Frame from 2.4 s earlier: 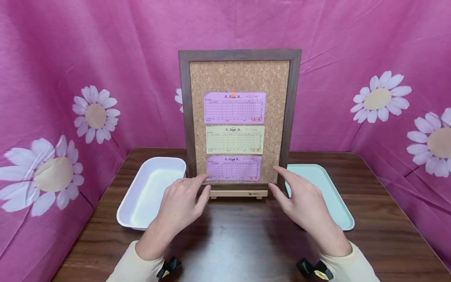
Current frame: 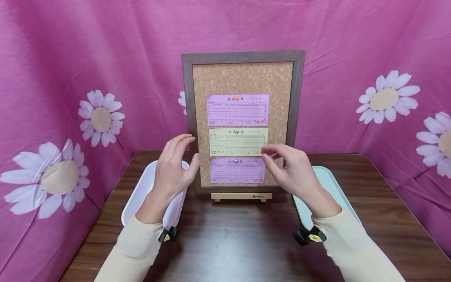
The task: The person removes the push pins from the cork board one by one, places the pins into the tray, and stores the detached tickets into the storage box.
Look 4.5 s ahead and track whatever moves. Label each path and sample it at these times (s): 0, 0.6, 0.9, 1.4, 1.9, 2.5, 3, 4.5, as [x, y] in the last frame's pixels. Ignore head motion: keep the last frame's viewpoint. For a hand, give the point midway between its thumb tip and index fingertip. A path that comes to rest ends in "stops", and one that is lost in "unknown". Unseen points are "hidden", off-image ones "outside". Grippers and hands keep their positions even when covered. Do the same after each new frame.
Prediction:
left hand: [198, 146] [200, 137] [200, 133] [198, 124] [199, 117] [202, 112] [204, 109] [210, 101]
right hand: [270, 154] [266, 145] [266, 143] [265, 137] [264, 132] [263, 122] [259, 117] [247, 101]

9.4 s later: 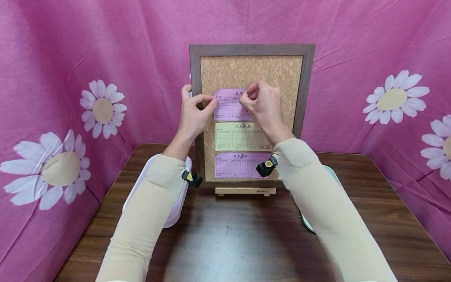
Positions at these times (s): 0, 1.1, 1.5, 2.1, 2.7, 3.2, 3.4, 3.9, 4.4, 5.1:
pink paper ticket: [245, 105] [243, 104] [240, 104] [234, 102] [227, 101] [222, 101] [218, 105] [211, 103] [206, 103] [201, 107]
orange push pin: hidden hidden hidden hidden [266, 98] [269, 97] [271, 98] [276, 99] [278, 103] [283, 108]
left hand: [220, 100] [218, 99] [214, 98] [208, 97] [201, 96] [195, 96] [193, 95] [184, 96] [178, 97] [173, 100]
right hand: [252, 92] [256, 95] [259, 96] [266, 95] [273, 96] [277, 97] [279, 97] [285, 99] [287, 102] [292, 107]

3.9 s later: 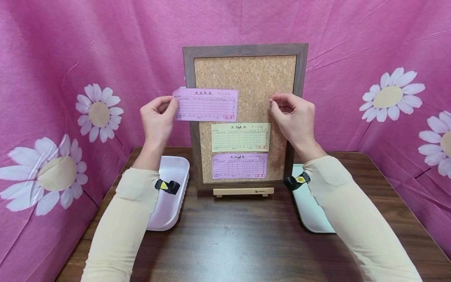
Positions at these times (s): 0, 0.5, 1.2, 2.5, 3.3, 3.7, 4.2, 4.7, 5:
pink paper ticket: [206, 104] [201, 105] [196, 109] [180, 117] [168, 123] [165, 126] [159, 131] [157, 139] [154, 143]
orange push pin: [271, 99] [273, 103] [277, 107] [291, 117] [304, 124] [309, 130] [314, 135] [316, 141] [316, 144]
left hand: [179, 98] [173, 99] [168, 103] [150, 111] [138, 116] [135, 120] [130, 125] [129, 131] [126, 135]
right hand: [279, 99] [282, 102] [287, 107] [301, 118] [312, 124] [319, 130] [322, 137] [325, 142] [326, 146]

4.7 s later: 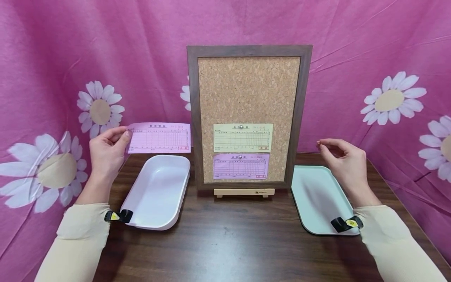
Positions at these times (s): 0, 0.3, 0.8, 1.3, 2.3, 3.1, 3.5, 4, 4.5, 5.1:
pink paper ticket: [159, 138] [155, 141] [154, 149] [154, 157] [157, 166] [160, 170] [161, 173] [161, 174] [162, 175] [163, 180]
orange push pin: [318, 143] [318, 146] [321, 152] [320, 158] [314, 169] [312, 173] [310, 175] [308, 179] stops
left hand: [131, 129] [128, 133] [126, 141] [129, 148] [134, 158] [141, 161] [144, 163] [144, 164] [147, 164] [148, 164]
right hand: [327, 144] [328, 148] [331, 154] [330, 160] [323, 171] [320, 176] [319, 178] stops

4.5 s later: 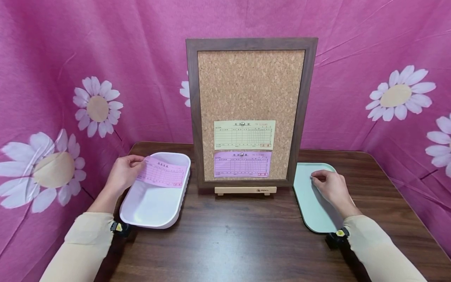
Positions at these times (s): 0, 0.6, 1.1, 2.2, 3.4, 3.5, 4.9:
left hand: [146, 162] [147, 162] [142, 160] [137, 158] [143, 155] [145, 154] [165, 152]
right hand: [320, 178] [320, 178] [322, 175] [332, 166] [327, 160] [326, 159] [314, 155]

